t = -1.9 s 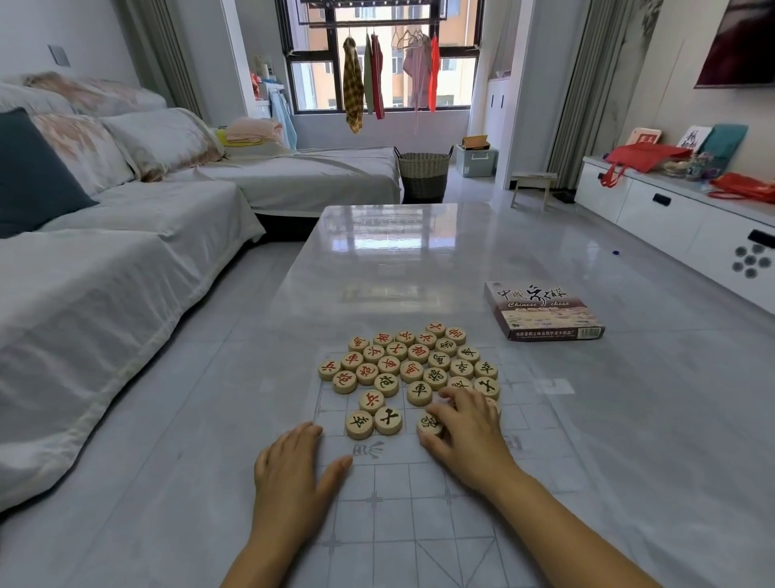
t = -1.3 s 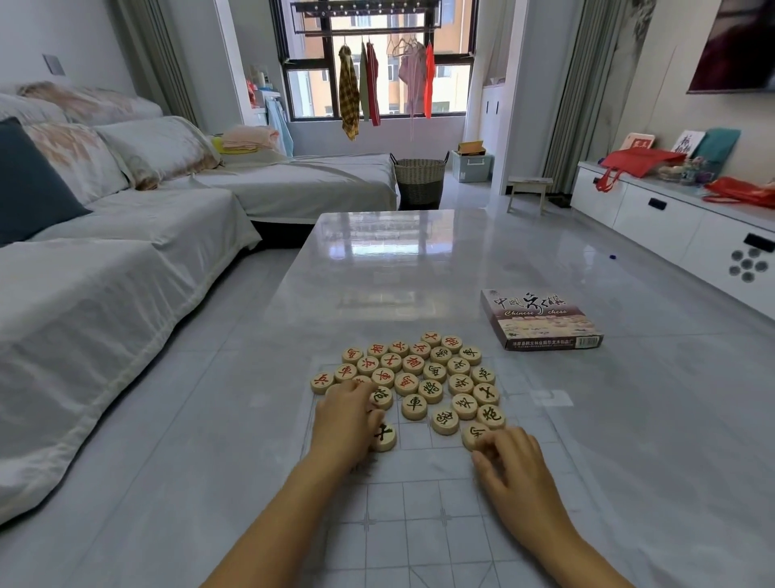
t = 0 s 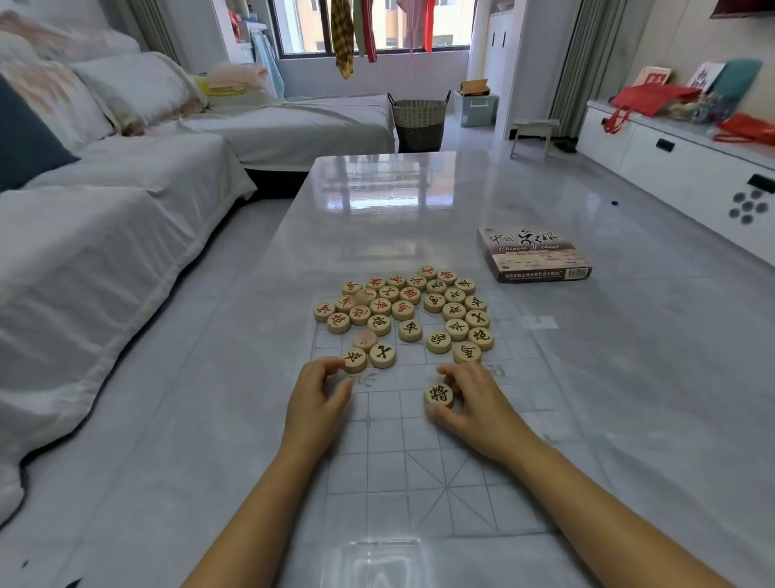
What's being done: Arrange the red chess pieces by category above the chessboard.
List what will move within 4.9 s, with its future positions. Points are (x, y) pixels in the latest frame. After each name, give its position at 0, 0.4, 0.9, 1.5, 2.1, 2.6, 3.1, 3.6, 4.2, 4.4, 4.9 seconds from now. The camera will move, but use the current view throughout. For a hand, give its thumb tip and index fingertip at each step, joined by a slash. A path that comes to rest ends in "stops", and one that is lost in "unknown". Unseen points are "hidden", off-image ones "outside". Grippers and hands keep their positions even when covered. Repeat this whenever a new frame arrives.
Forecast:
black general chess piece: (440, 394) (440, 484) (453, 526) stops
black advisor chess piece: (383, 354) (383, 354) (383, 354) (386, 353) (396, 453) (395, 468) (408, 525) stops
black advisor chess piece: (478, 319) (478, 319) (478, 319) (478, 319) (478, 319) (489, 394) (505, 517) stops
left hand: (349, 375)/(348, 357) (346, 375)/(349, 363) (348, 379)/(354, 372) (386, 351)/(385, 333) (411, 486)/(405, 424) (404, 492)/(403, 438) (419, 566)/(414, 485) (421, 561)/(414, 481) (359, 378)/(339, 347) (368, 362)/(337, 334) (359, 359)/(342, 337)
right hand: (423, 401)/(432, 366) (438, 514)/(425, 449) (454, 549)/(433, 507) (451, 548)/(442, 486) (480, 310)/(484, 300) (519, 346)/(531, 344) (494, 545)/(479, 479) (497, 557)/(479, 488) (482, 383)/(475, 369) (427, 336)/(425, 311) (439, 329)/(429, 306)

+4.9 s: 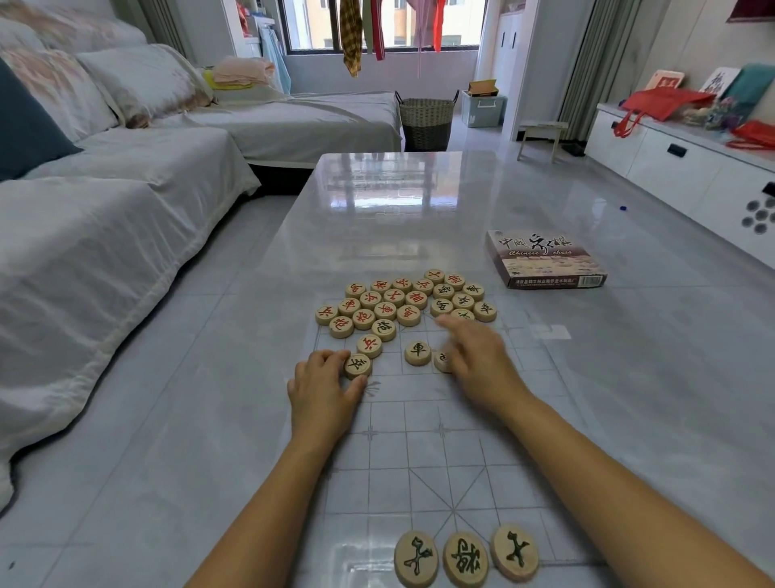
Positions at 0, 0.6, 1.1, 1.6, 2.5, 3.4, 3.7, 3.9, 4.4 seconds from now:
black elephant chess piece: (443, 360) (447, 359) (447, 359) (451, 362) (381, 415) (378, 410) stops
black horse chess piece: (479, 368) (479, 368) (483, 371) (500, 382) stops
left hand: (362, 367)/(345, 343) (361, 367)/(345, 344) (361, 368)/(346, 345) (450, 360)/(454, 341) (397, 426)/(384, 393) (387, 415)/(383, 374) (386, 416)/(382, 374) (388, 418)/(385, 376) (388, 416)/(385, 380)
right hand: (447, 338)/(437, 313) (518, 345)/(510, 333) (469, 375)/(479, 353) (490, 390)/(495, 364) (493, 314)/(498, 294) (433, 303)/(450, 290) (436, 283)/(439, 280) (432, 288)/(442, 280) (425, 306)/(437, 289)

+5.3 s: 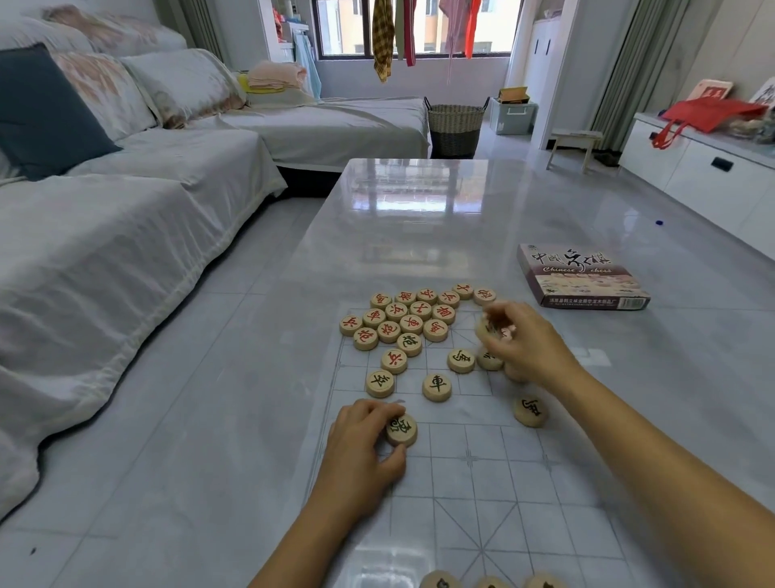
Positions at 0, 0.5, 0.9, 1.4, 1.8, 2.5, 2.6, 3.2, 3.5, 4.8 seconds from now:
black elephant chess piece: (401, 429) (399, 490) (373, 545) (376, 582) (379, 580) (380, 584) stops
black elephant chess piece: (490, 329) (559, 497) (599, 568) outside outside stops
black soldier chess piece: (380, 383) (380, 383) (380, 383) (380, 383) (380, 383) (380, 383) (380, 383) (379, 382) (380, 394) (379, 424)
left hand: (406, 438)/(409, 398) (408, 528)/(405, 447) outside/(396, 534) outside/(391, 570) outside/(402, 578) outside/(403, 569) outside/(396, 559) (398, 392)/(369, 352) (397, 397)/(383, 366) (387, 434)/(383, 399)
right hand: (477, 324)/(479, 305) (545, 528)/(549, 464) outside/(580, 555) outside/(585, 581) outside/(586, 587) outside/(586, 581) outside/(589, 574) outside/(605, 572) outside/(605, 572) (567, 368)/(558, 356)

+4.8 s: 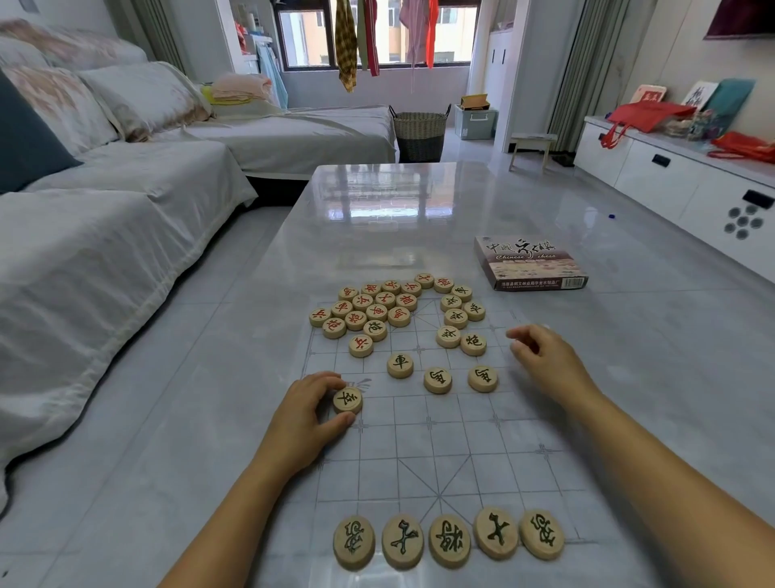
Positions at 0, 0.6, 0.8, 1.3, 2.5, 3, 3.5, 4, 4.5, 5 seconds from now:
black horse chess piece: (482, 378) (482, 378) (482, 378) (482, 378) (482, 378) (486, 397) (482, 403) (479, 403) (483, 404) (597, 533)
right hand: (512, 338)/(505, 329) (501, 357)/(498, 354) (501, 357)/(498, 355) (503, 348)/(497, 342) (478, 366)/(481, 356) (468, 413)/(477, 384) (467, 411)/(476, 380) (482, 393)/(478, 379) (476, 412)/(477, 386) (582, 561)/(568, 490)

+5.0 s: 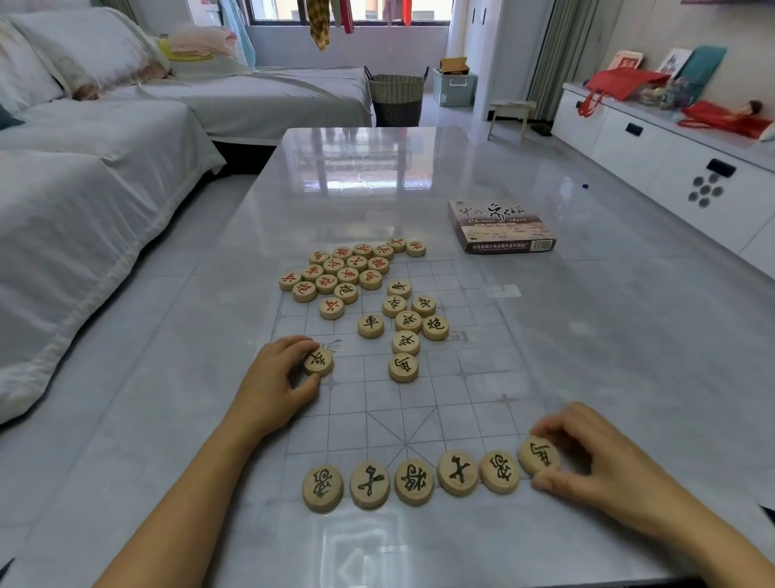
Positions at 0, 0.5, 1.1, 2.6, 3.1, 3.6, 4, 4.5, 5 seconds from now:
black horse chess piece: (403, 366) (403, 366) (403, 366) (403, 356) (276, 483) (278, 486) stops
left hand: (319, 371)/(318, 337) (332, 357)/(320, 329) (365, 315)/(332, 282) (423, 373)/(409, 342) (293, 513)/(293, 456) (290, 510)/(291, 451) (297, 514)/(289, 442) (302, 337)/(299, 320) (302, 321)/(305, 315)
right hand: (534, 492)/(525, 432) (533, 501)/(526, 449) (533, 505)/(525, 447) (525, 473)/(509, 431) (522, 485)/(514, 436) (525, 481)/(518, 436) (536, 469)/(520, 421) (428, 310)/(425, 302) (417, 295)/(416, 290)

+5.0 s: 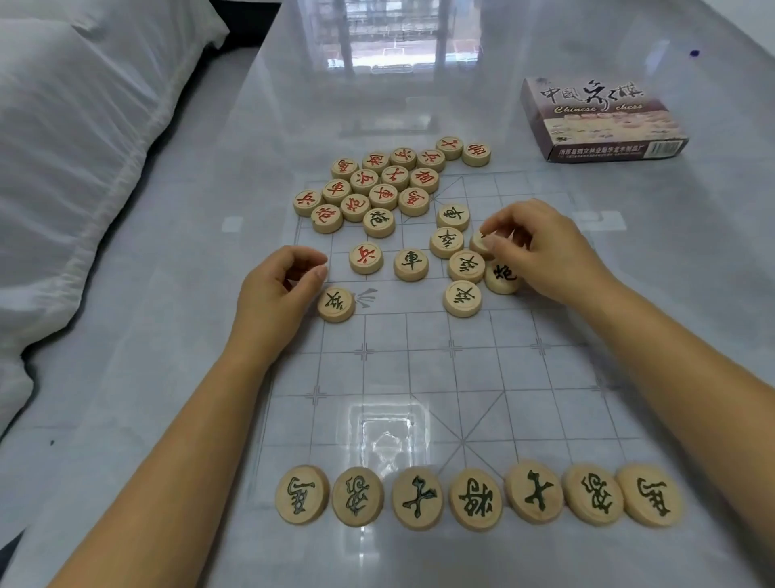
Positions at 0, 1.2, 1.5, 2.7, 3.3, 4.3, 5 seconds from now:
black chariot chess piece: (411, 263) (568, 299) (600, 325) (695, 458) (708, 492) stops
black chariot chess piece: (453, 216) (438, 204) (287, 350) (237, 458) (238, 489) (249, 487) (251, 488)
left hand: (324, 266)/(328, 256) (453, 200)/(462, 185) (296, 366)/(312, 338) (248, 509)/(247, 430) (233, 549)/(243, 452) (262, 547)/(252, 460) (319, 326)/(310, 282)
right hand: (482, 231)/(480, 223) (551, 311)/(544, 280) (570, 338)/(604, 317) (712, 512)/(683, 441) (718, 538)/(682, 462) (704, 537)/(687, 461) (491, 288)/(491, 240)

